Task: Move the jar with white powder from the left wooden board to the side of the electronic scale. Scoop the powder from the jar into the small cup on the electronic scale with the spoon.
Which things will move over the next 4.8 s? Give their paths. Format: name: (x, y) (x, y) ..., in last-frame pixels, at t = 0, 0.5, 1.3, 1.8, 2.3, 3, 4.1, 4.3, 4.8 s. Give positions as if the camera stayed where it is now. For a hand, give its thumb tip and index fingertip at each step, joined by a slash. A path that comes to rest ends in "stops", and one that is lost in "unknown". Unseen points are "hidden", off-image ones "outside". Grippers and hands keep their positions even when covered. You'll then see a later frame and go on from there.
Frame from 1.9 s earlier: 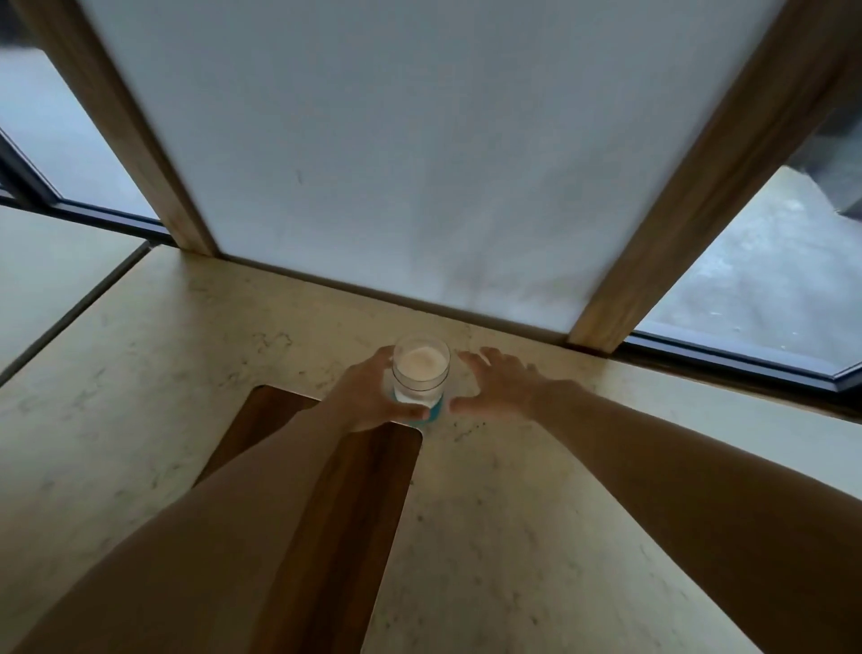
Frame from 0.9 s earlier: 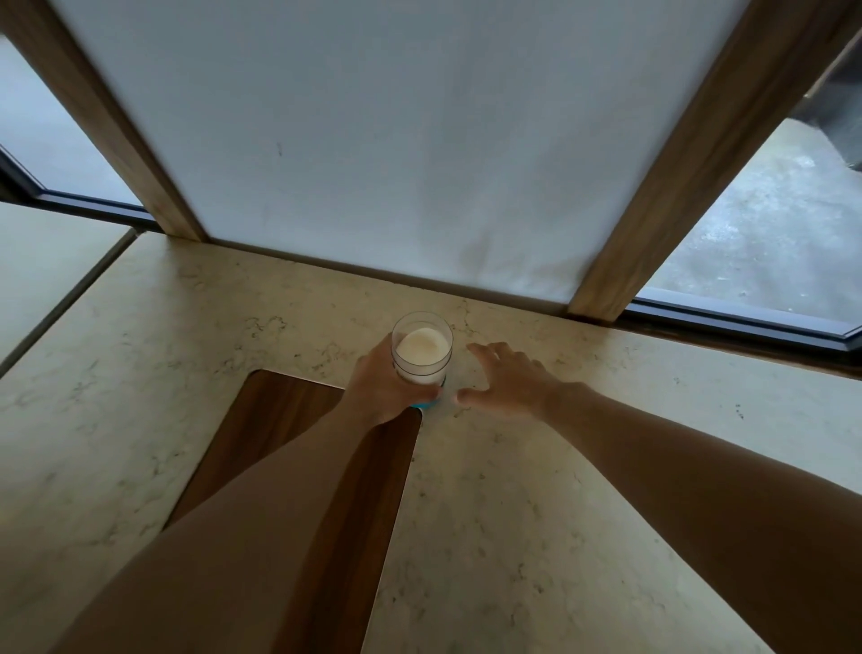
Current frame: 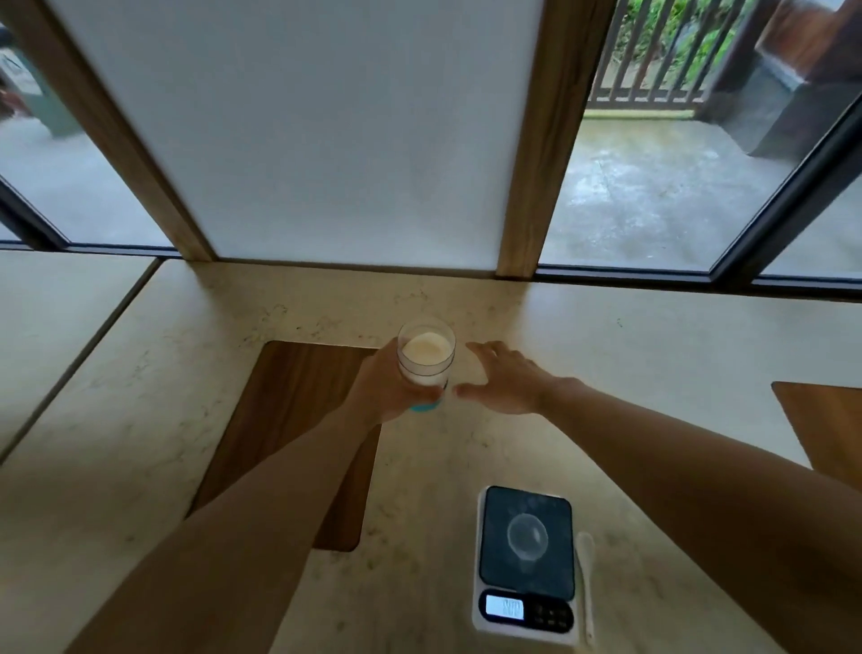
clear jar of white powder with blue base: (426, 361) (445, 437) (448, 513) (454, 524) (459, 536) (463, 531) (455, 511) (457, 515) (462, 520)
small white spoon: (587, 583) (587, 583) (587, 583) (587, 583) (587, 580) (590, 566) (504, 509) (499, 516) (494, 523)
left hand: (446, 394)/(431, 343) (469, 473)/(452, 421) (475, 552)/(460, 494) (476, 570)/(459, 500) (479, 581)/(465, 513) (483, 580)/(471, 510) (466, 561)/(444, 490) stops
right hand: (452, 391)/(469, 341) (490, 469)/(510, 408) (578, 559)/(584, 521) (594, 607)/(611, 626) (585, 623)/(604, 641) (598, 608)/(612, 637) (550, 533)/(554, 535) (535, 529)/(540, 536) (524, 523)/(528, 541)

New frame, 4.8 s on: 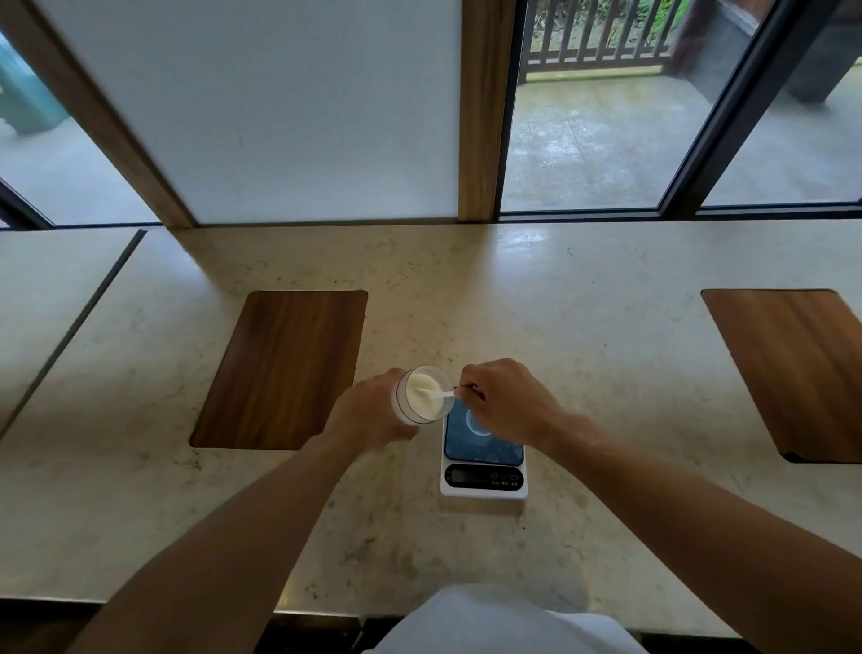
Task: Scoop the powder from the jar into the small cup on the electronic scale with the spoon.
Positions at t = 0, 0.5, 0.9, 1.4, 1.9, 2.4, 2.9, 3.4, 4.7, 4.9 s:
clear jar of white powder with blue base: (422, 398) (426, 399) (428, 398) (428, 395) (424, 398) (405, 407) (402, 413) (404, 414) (408, 414) (410, 417)
small white spoon: (446, 394) (450, 400) (453, 399) (457, 392) (471, 381) (506, 399) (503, 419) (505, 417) stops
left hand: (423, 427)/(410, 376) (429, 428)/(418, 377) (430, 430)/(418, 376) (435, 431)/(417, 378) (437, 430)/(419, 385) (424, 437)/(401, 394) (422, 442)/(400, 397) (422, 443)/(401, 402) (431, 441)/(407, 398) (431, 443)/(407, 399)
right hand: (465, 382)/(470, 398) (474, 387)/(466, 402) (474, 386)/(471, 403) (487, 380)/(484, 395) (507, 371)/(504, 387) (541, 391)/(540, 409) (531, 412)/(531, 428) stops

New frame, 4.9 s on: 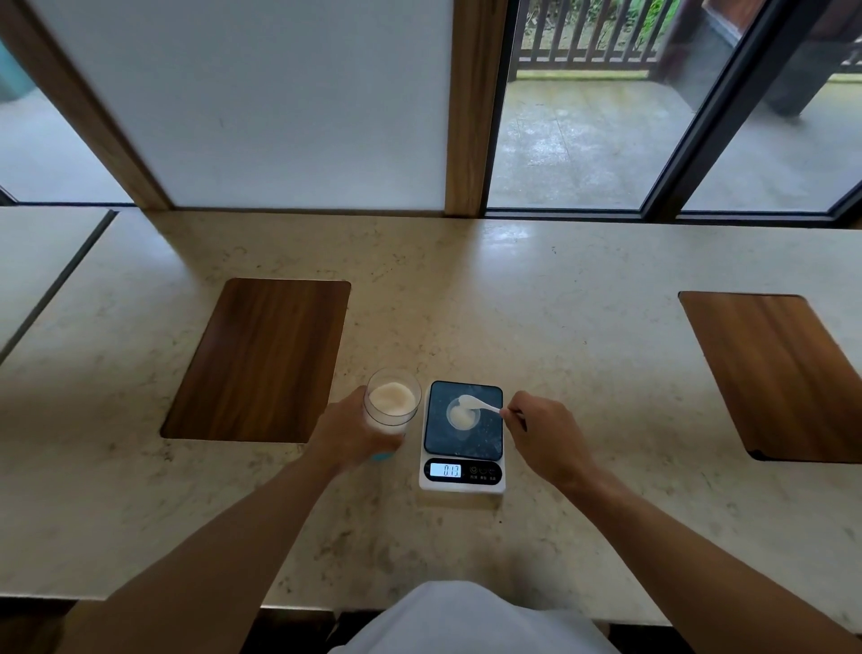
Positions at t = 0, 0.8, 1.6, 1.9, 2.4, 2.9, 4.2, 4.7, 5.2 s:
clear jar of white powder with blue base: (391, 410) (400, 413) (408, 419) (406, 423) (408, 423) (406, 416) (385, 414) stops
small white spoon: (486, 406) (478, 376) (433, 414) (432, 425) (432, 427) (432, 416) (472, 402) (485, 414) (485, 411)
left hand: (410, 436)/(388, 392) (418, 438)/(396, 395) (413, 451)/(399, 395) (411, 455)/(402, 396) (412, 456)/(401, 398) (415, 450)/(399, 395) (403, 440)/(381, 396) stops
right hand: (506, 408)/(513, 421) (510, 382)/(511, 390) (450, 414)/(457, 416) (453, 410)/(458, 422) (451, 415)/(459, 439) (451, 406)/(452, 427) (502, 395)/(505, 417) (510, 406)/(511, 423) (507, 403)/(508, 416)

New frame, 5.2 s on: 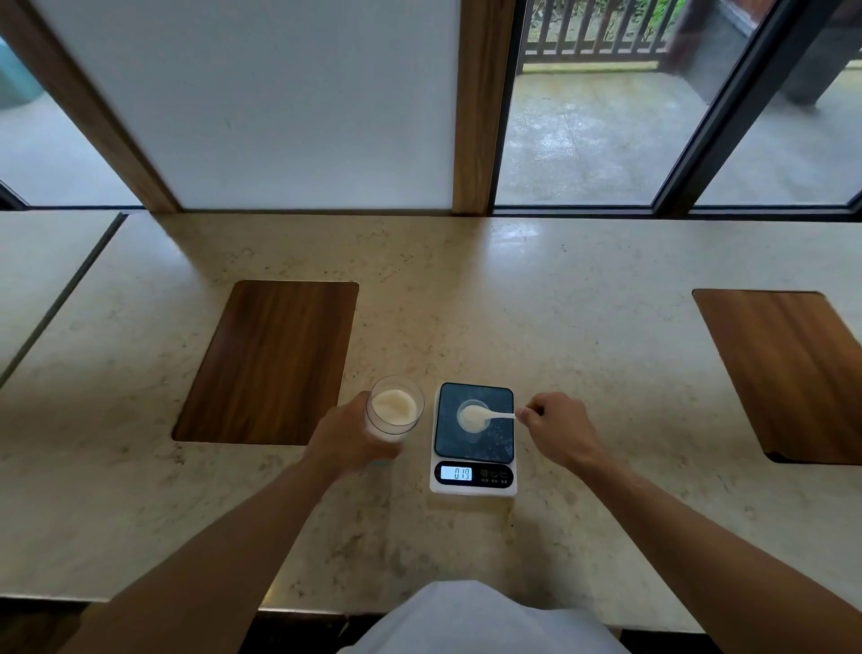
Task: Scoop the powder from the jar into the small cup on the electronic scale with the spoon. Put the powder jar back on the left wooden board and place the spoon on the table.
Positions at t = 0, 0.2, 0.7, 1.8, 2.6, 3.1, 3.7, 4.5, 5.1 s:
clear jar of white powder with blue base: (392, 414) (395, 412) (400, 413) (398, 408) (384, 350) (366, 293) (346, 243) stops
small white spoon: (496, 414) (496, 413) (497, 412) (501, 386) (447, 328) (419, 280) (400, 255) (392, 258) (387, 259)
left hand: (409, 443)/(386, 399) (411, 442)/(390, 397) (414, 442)/(394, 398) (419, 437)/(397, 390) (403, 373)/(382, 338) (385, 315)/(363, 273) (366, 258)/(340, 232) (364, 250)/(339, 229) (363, 258)/(336, 235)
right hand: (518, 405)/(519, 419) (521, 404)/(522, 417) (518, 407)/(522, 418) (528, 396)/(524, 416) (460, 349)/(453, 358) (427, 300)/(421, 306) (406, 275)/(402, 277) (397, 272)/(395, 272) (390, 277)/(387, 276)

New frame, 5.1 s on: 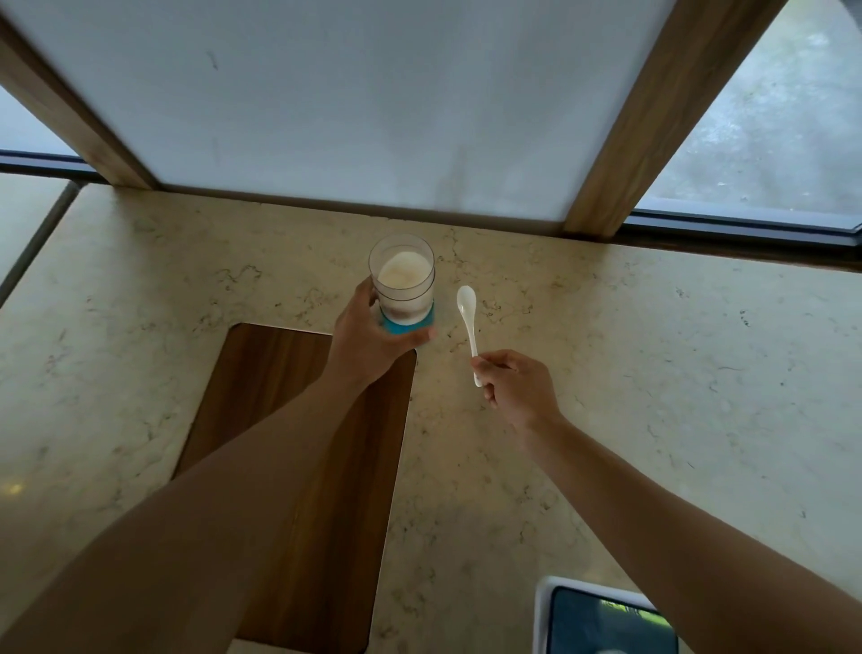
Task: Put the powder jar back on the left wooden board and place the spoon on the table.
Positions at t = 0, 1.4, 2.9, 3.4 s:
small white spoon: (471, 333) (691, 609) outside outside
left hand: (432, 329)/(388, 276) outside/(497, 524) outside outside
right hand: (473, 364)/(471, 366) (691, 646)/(684, 652) outside outside

